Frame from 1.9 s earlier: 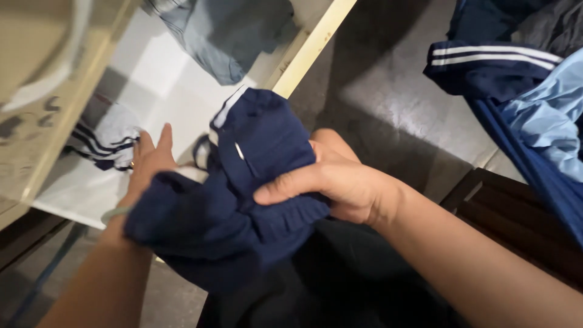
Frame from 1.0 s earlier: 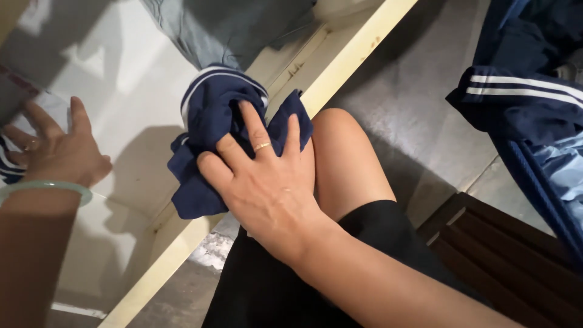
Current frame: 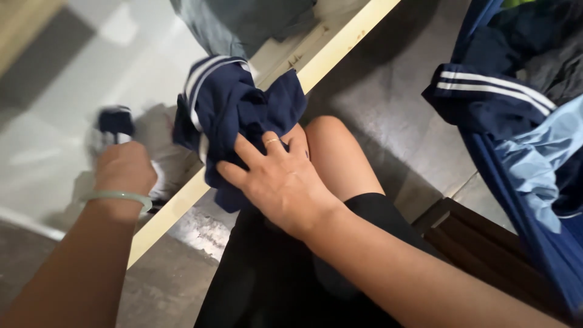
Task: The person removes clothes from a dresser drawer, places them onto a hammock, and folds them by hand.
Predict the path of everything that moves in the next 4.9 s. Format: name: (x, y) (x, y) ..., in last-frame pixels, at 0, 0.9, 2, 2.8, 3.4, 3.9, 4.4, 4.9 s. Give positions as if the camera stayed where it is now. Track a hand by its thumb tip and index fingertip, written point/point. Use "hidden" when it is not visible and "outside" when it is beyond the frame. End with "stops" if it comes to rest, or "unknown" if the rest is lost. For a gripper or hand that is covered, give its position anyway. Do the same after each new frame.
navy track pants with white stripes: (232, 118) (333, 247) outside outside outside stops
white polo shirt with navy trim: (123, 146) (195, 287) outside outside outside outside outside outside
left hand: (144, 165)/(141, 165) (153, 249)/(187, 239) outside/(569, 168) outside outside outside outside outside
right hand: (255, 183)/(222, 163) outside/(275, 172) outside outside outside outside outside outside

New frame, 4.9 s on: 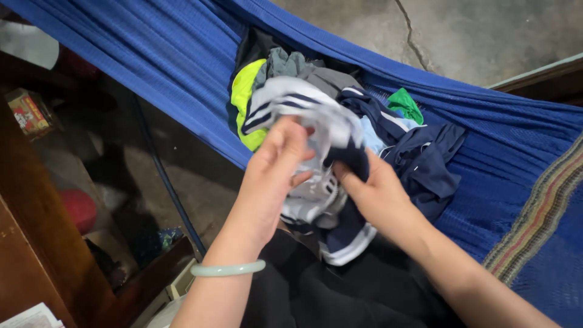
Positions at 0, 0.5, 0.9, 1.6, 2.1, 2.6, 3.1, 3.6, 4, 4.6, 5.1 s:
white polo shirt with navy trim: (314, 159) (361, 176) (350, 155) (314, 170) (318, 160) (305, 180) (297, 169) (304, 171) (310, 166) (325, 158) (319, 165)
left hand: (295, 133)/(304, 116) (336, 209)/(324, 159) (343, 189)/(331, 164) (290, 143)/(318, 147) (308, 158)/(321, 170) (278, 149)/(313, 152) (278, 169)/(300, 153) (301, 200)/(313, 146) (283, 211)/(296, 160) (207, 200)/(206, 198) (223, 191)/(227, 183)
right hand: (336, 170)/(329, 153) (362, 157)/(349, 146) (399, 102)/(348, 112) (330, 193)/(327, 163) (331, 203)/(318, 184) (352, 200)/(348, 164) (359, 141)/(351, 133) (346, 164)/(338, 162) (395, 114)/(376, 107) (469, 116)/(445, 110) (432, 149)/(415, 149)

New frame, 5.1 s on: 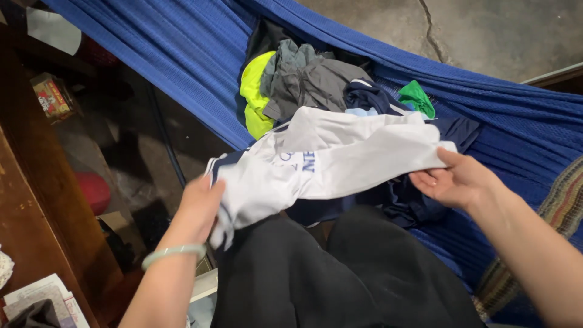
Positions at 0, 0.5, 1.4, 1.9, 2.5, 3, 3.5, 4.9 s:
white polo shirt with navy trim: (323, 159) (339, 47) (346, 116) (357, 118) stops
left hand: (226, 179)/(231, 172) (174, 81)/(170, 62) (193, 112)/(202, 119) (241, 169)/(241, 166) (279, 186)/(278, 182) (296, 181)/(292, 176) (308, 156)/(302, 153) (311, 154)/(303, 145)
right hand: (443, 147)/(424, 147) (521, 118)/(504, 99) (514, 146)/(490, 142) (489, 163)/(470, 164) (465, 166)/(478, 162) (456, 162)/(457, 156) (462, 156)/(459, 161) (424, 150)/(412, 163)

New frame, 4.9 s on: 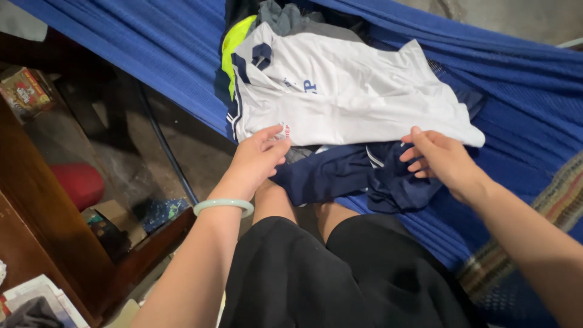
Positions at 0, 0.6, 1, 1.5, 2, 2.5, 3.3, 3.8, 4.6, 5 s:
white polo shirt with navy trim: (346, 96) (346, 96) (346, 96) (346, 96) (346, 96) (343, 101) (355, 88) (352, 95) (346, 133) (351, 115)
left hand: (289, 142)/(283, 130) (276, 79)/(270, 67) (288, 80)/(283, 63) (289, 85)/(285, 68) (294, 89)/(285, 72) (289, 65)/(270, 66) (272, 121)/(270, 98) (262, 155)/(274, 147) (241, 211)/(267, 214) (227, 124)/(232, 121)
right hand: (415, 130)/(404, 144) (361, 100)/(356, 117) (335, 94)/(344, 90) (330, 98)/(339, 94) (327, 109)/(332, 106) (327, 111)/(331, 113) (305, 114)/(310, 83) (315, 94)/(320, 111) (357, 131)/(390, 111) (406, 74)/(403, 84)

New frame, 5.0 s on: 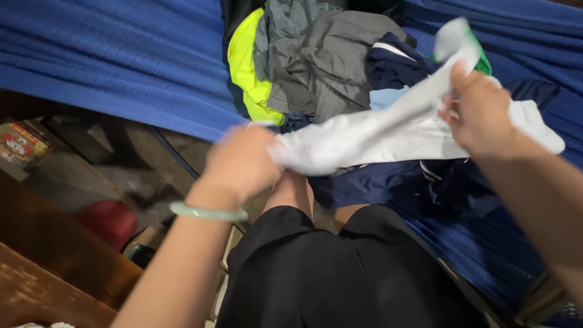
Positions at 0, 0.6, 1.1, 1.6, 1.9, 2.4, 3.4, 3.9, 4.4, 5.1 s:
navy track pants with white stripes: (424, 182) (424, 182) (424, 182) (424, 182) (424, 182) (424, 182) (424, 182) (424, 182) (426, 185) (397, 238)
white polo shirt with navy trim: (401, 128) (380, 107) (391, 106) (391, 106) (399, 102) (410, 115) (398, 112) (395, 108) stops
left hand: (272, 167)/(274, 159) (254, 133)/(262, 119) (275, 182)/(271, 165) (311, 200)/(312, 187) (320, 220)/(321, 207) (342, 192)/(336, 181) (377, 170)/(380, 140) (374, 190)/(367, 169) (368, 217)/(361, 199) (418, 263)/(410, 241)
right hand: (458, 68)/(452, 77) (495, 98)/(491, 94) (500, 127)/(499, 122) (517, 128)/(544, 115) (523, 105)/(523, 107) (537, 157)/(549, 144) (478, 120)/(524, 73) (453, 179)/(464, 171) (452, 215)/(446, 199) (428, 173)/(414, 167)

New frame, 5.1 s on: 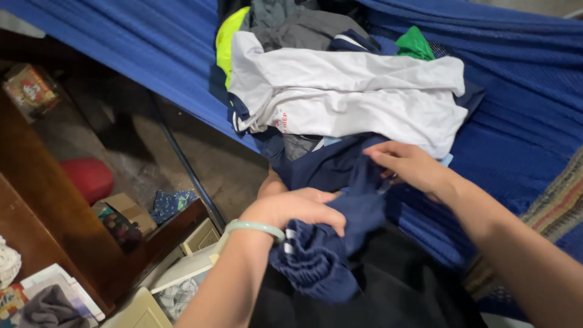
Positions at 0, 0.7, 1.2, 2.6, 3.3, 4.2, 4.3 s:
navy track pants with white stripes: (337, 219) (385, 255) (297, 214) (11, 318) outside (32, 303) (32, 301)
left hand: (341, 231)/(346, 219) (340, 291)/(372, 295) (302, 209)/(310, 204) outside/(17, 276) outside outside/(41, 272) outside/(43, 270)
right hand: (375, 157)/(368, 157) (400, 150)/(417, 138) (360, 201)/(348, 150) (81, 316)/(96, 282) outside (88, 261)/(101, 244) (83, 263)/(93, 241)

